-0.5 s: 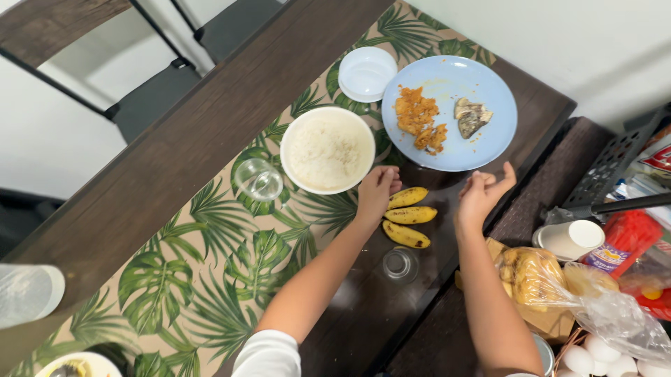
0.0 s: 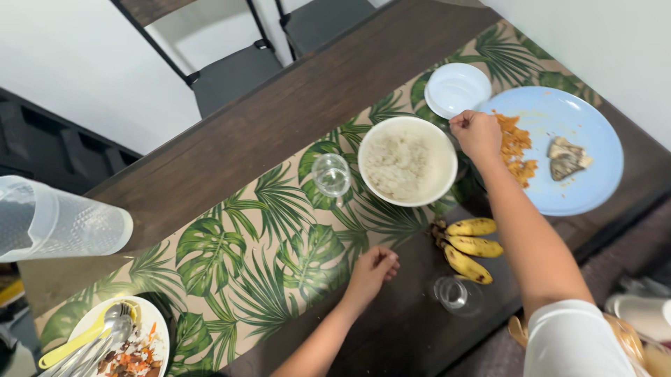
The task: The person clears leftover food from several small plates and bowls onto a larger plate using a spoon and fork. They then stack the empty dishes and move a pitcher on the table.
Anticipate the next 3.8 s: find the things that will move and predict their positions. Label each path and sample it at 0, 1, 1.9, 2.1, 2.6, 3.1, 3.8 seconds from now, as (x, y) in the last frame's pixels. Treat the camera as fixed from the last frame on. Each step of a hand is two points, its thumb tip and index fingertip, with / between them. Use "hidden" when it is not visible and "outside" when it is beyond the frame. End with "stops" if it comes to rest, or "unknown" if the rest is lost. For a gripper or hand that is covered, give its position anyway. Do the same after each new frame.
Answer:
clear plastic pitcher: (58, 221) (58, 221) (93, 194) (115, 191) (227, 220) (263, 267) (305, 256)
round pale blue pitcher lid: (458, 90) (388, 73) outside outside outside outside outside
left hand: (392, 257)/(394, 260) (295, 319)/(297, 310) (6, 264)/outside (25, 265)/(12, 270) (149, 334)/(136, 335) outside (195, 340)/(182, 312)
right hand: (456, 125)/(456, 123) (397, 98)/(403, 98) (237, 346)/(241, 344) (257, 361)/(260, 359) outside outside/(316, 373) outside/(267, 331)

